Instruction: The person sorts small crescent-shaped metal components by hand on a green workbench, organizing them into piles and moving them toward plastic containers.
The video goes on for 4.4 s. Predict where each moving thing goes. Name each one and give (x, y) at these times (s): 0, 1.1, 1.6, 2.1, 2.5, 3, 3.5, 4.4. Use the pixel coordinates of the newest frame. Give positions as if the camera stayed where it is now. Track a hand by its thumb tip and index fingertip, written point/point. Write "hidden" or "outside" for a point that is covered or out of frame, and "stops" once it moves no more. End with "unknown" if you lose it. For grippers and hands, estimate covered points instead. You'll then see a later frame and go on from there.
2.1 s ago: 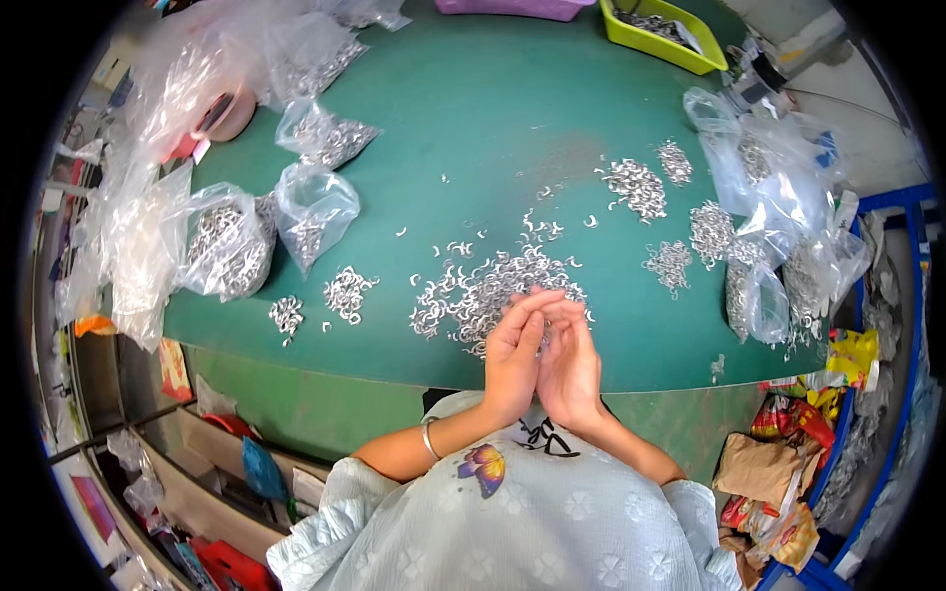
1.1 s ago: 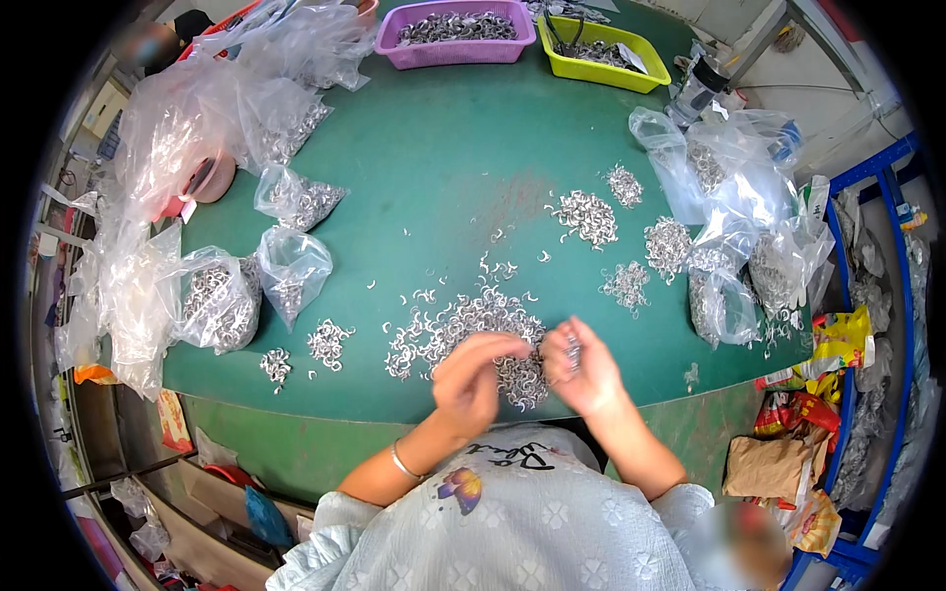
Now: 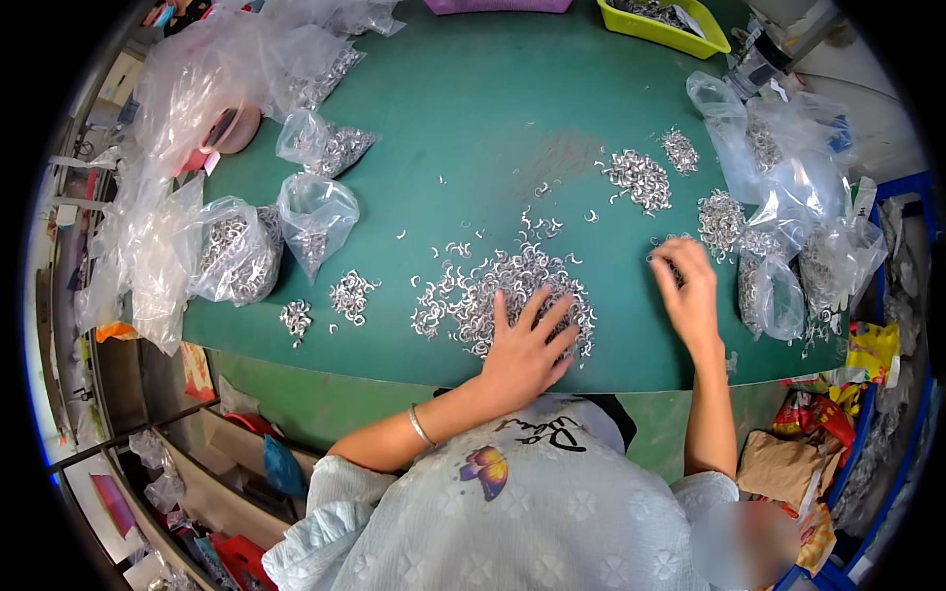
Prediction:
left hand: (564, 359)/(574, 328) (510, 287)/(508, 258) (508, 290)/(500, 251) (502, 296)/(506, 258) (494, 283)/(512, 264) (505, 300)/(528, 272) (516, 303)/(528, 278) (518, 326)/(524, 294)
right hand: (658, 265)/(661, 257) (569, 300)/(576, 271) (595, 302)/(598, 293) (543, 306)/(539, 280) (599, 282)/(600, 269) (609, 294)/(603, 272) (596, 319)/(600, 292) (547, 347)/(543, 297)

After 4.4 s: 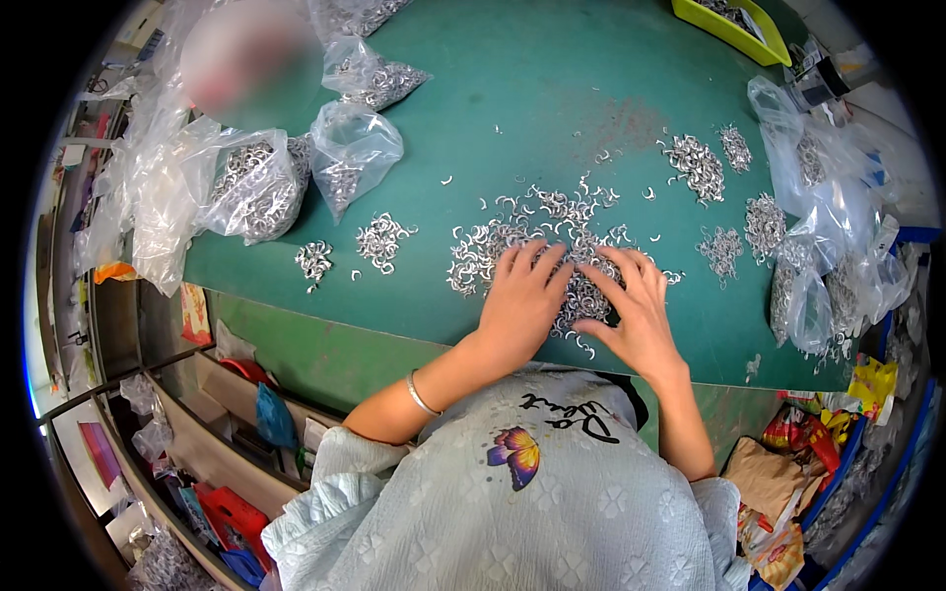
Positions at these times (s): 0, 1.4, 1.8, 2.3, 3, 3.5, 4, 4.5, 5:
left hand: (557, 295)/(569, 262) (574, 289)/(599, 265) (572, 258)/(587, 232) (592, 279)/(609, 263) (520, 292)/(515, 233) (528, 284)/(533, 238) (541, 260)/(547, 232) (514, 248)/(521, 218) (497, 241)/(502, 223)
right hand: (584, 320)/(589, 268) (664, 252)/(654, 235) (664, 287)/(666, 244) (648, 284)/(653, 273) (593, 303)/(588, 249) (603, 275)/(602, 258) (562, 275)/(561, 230) (587, 277)/(590, 244) (581, 267)/(580, 254)

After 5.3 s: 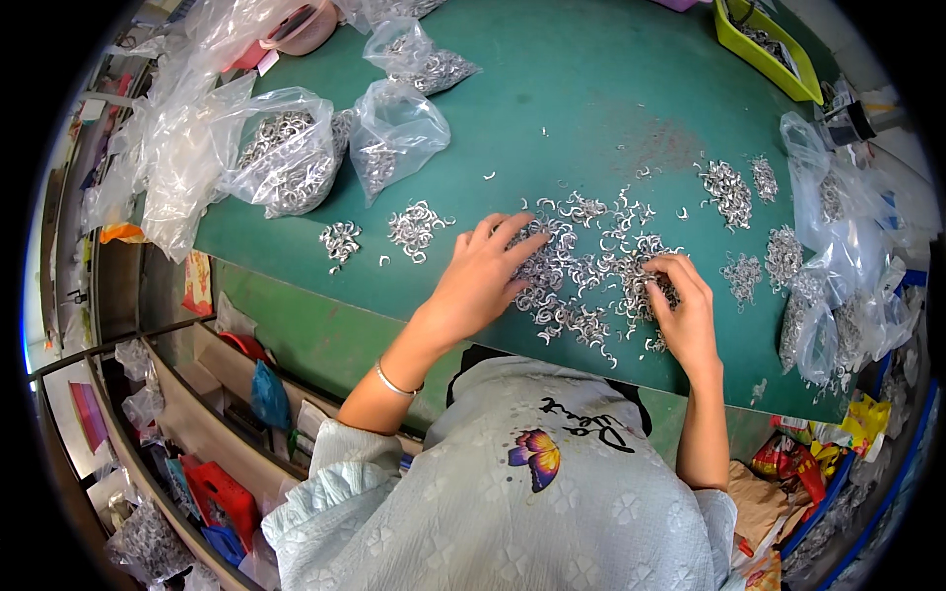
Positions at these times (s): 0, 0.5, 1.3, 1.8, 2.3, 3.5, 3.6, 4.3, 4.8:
large pile of silver crescent-shaped metal pieces: (582, 272) (583, 273) (589, 270) (592, 268) (589, 268) (602, 268) (601, 268) (596, 270) (592, 269)
left hand: (524, 279)/(545, 238) (544, 261)/(560, 242) (564, 277)/(581, 238) (565, 249)/(579, 236) (605, 273)/(611, 262) (566, 251)/(566, 241) (566, 253)/(567, 243) (567, 252)/(571, 239) (552, 263)/(556, 256)
right hand: (643, 290)/(645, 269) (631, 298)/(637, 270) (635, 314)/(649, 276) (660, 258)/(661, 241) (666, 270)/(655, 258) (590, 364)/(587, 331) (610, 362)/(607, 333) (616, 359)/(613, 334) (647, 282)/(651, 259)

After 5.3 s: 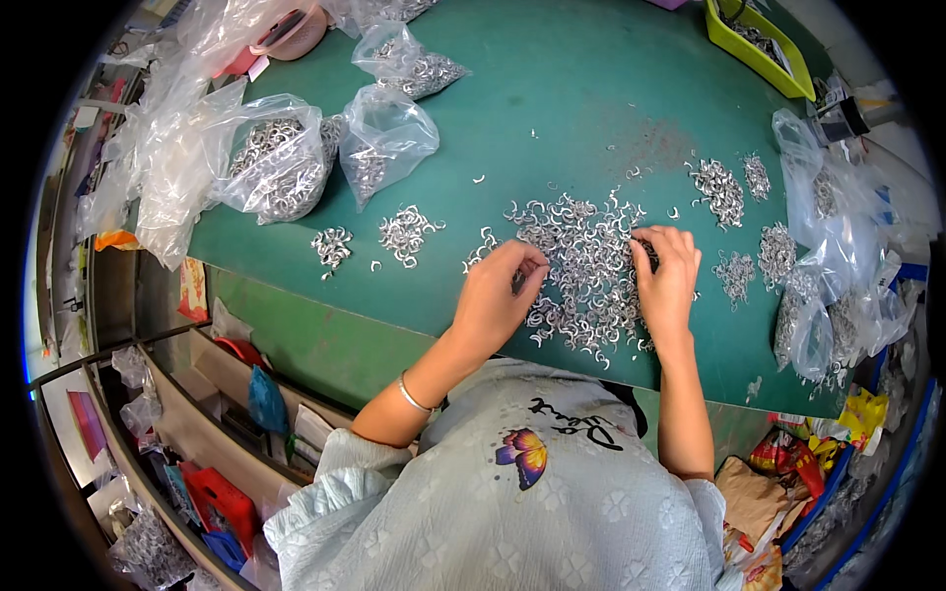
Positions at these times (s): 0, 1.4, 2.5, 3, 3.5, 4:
left hand: (542, 270)/(540, 260) (558, 302)/(576, 262) (506, 286)/(520, 259) (504, 296)/(494, 254) (519, 306)/(517, 272) (537, 328)/(537, 286)
right hand: (636, 245)/(639, 235) (596, 280)/(592, 282) (618, 281)/(617, 259) (602, 271)/(600, 246) (591, 304)/(594, 287) (613, 300)/(620, 291)

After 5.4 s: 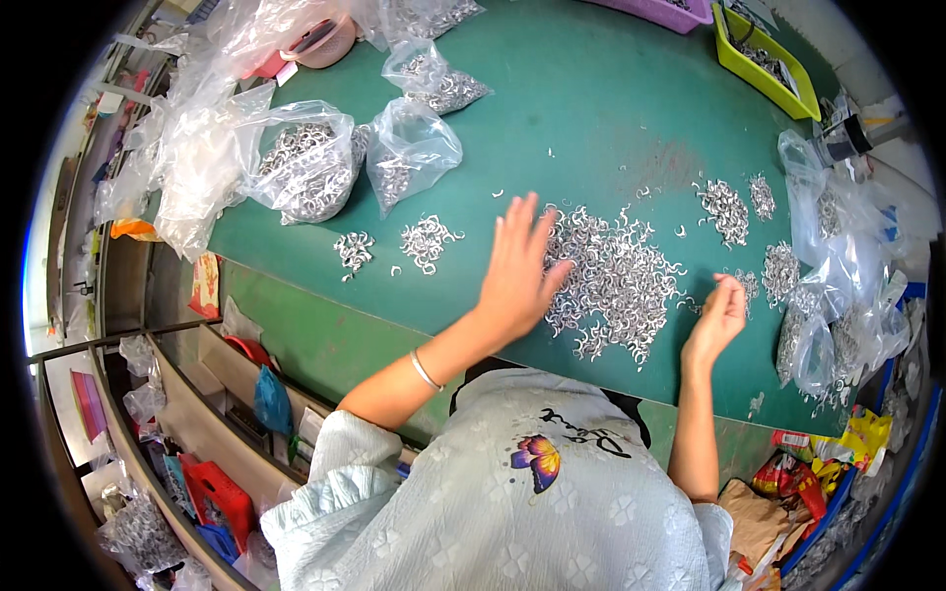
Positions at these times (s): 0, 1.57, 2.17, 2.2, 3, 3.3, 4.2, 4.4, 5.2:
large pile of silver crescent-shaped metal pieces: (609, 278) (602, 294) (600, 284) (599, 285) (605, 284) (591, 276) (588, 248) stops
left hand: (567, 266)/(552, 214) (607, 189)/(617, 165) (620, 232)/(632, 225) (622, 236)/(634, 231) (591, 302)/(606, 278) (593, 354)/(622, 334) (585, 349)/(613, 323) (580, 338)/(596, 318) (581, 422)/(579, 412)
right hand: (722, 279)/(709, 276) (641, 157)/(625, 164) (687, 225)/(667, 208) (688, 230)/(667, 212) (784, 276)/(785, 251) (673, 327)/(682, 293) (652, 310)/(669, 273) (614, 349)/(629, 302) (594, 484)/(604, 490)

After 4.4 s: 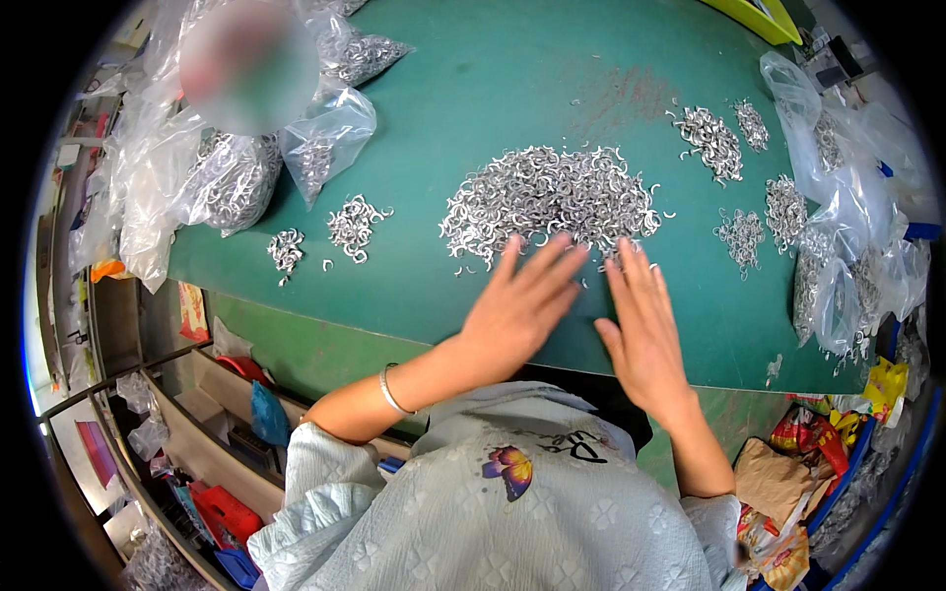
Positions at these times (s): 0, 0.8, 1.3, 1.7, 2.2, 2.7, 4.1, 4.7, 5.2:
left hand: (553, 313)/(570, 288) (574, 406)/(571, 395) (581, 421)/(570, 395) (585, 402)/(569, 396) (585, 395)/(570, 393) (587, 385)/(576, 388) (491, 396)/(491, 395) (519, 399)/(523, 388) (529, 264)/(559, 222)
right hand: (597, 322)/(609, 263) (602, 466)/(613, 471) (588, 461)/(592, 466) (593, 451)/(596, 452) (593, 451)/(598, 450) (592, 451)/(594, 456) (622, 464)/(623, 467) (645, 400)/(644, 394) (571, 324)/(580, 271)

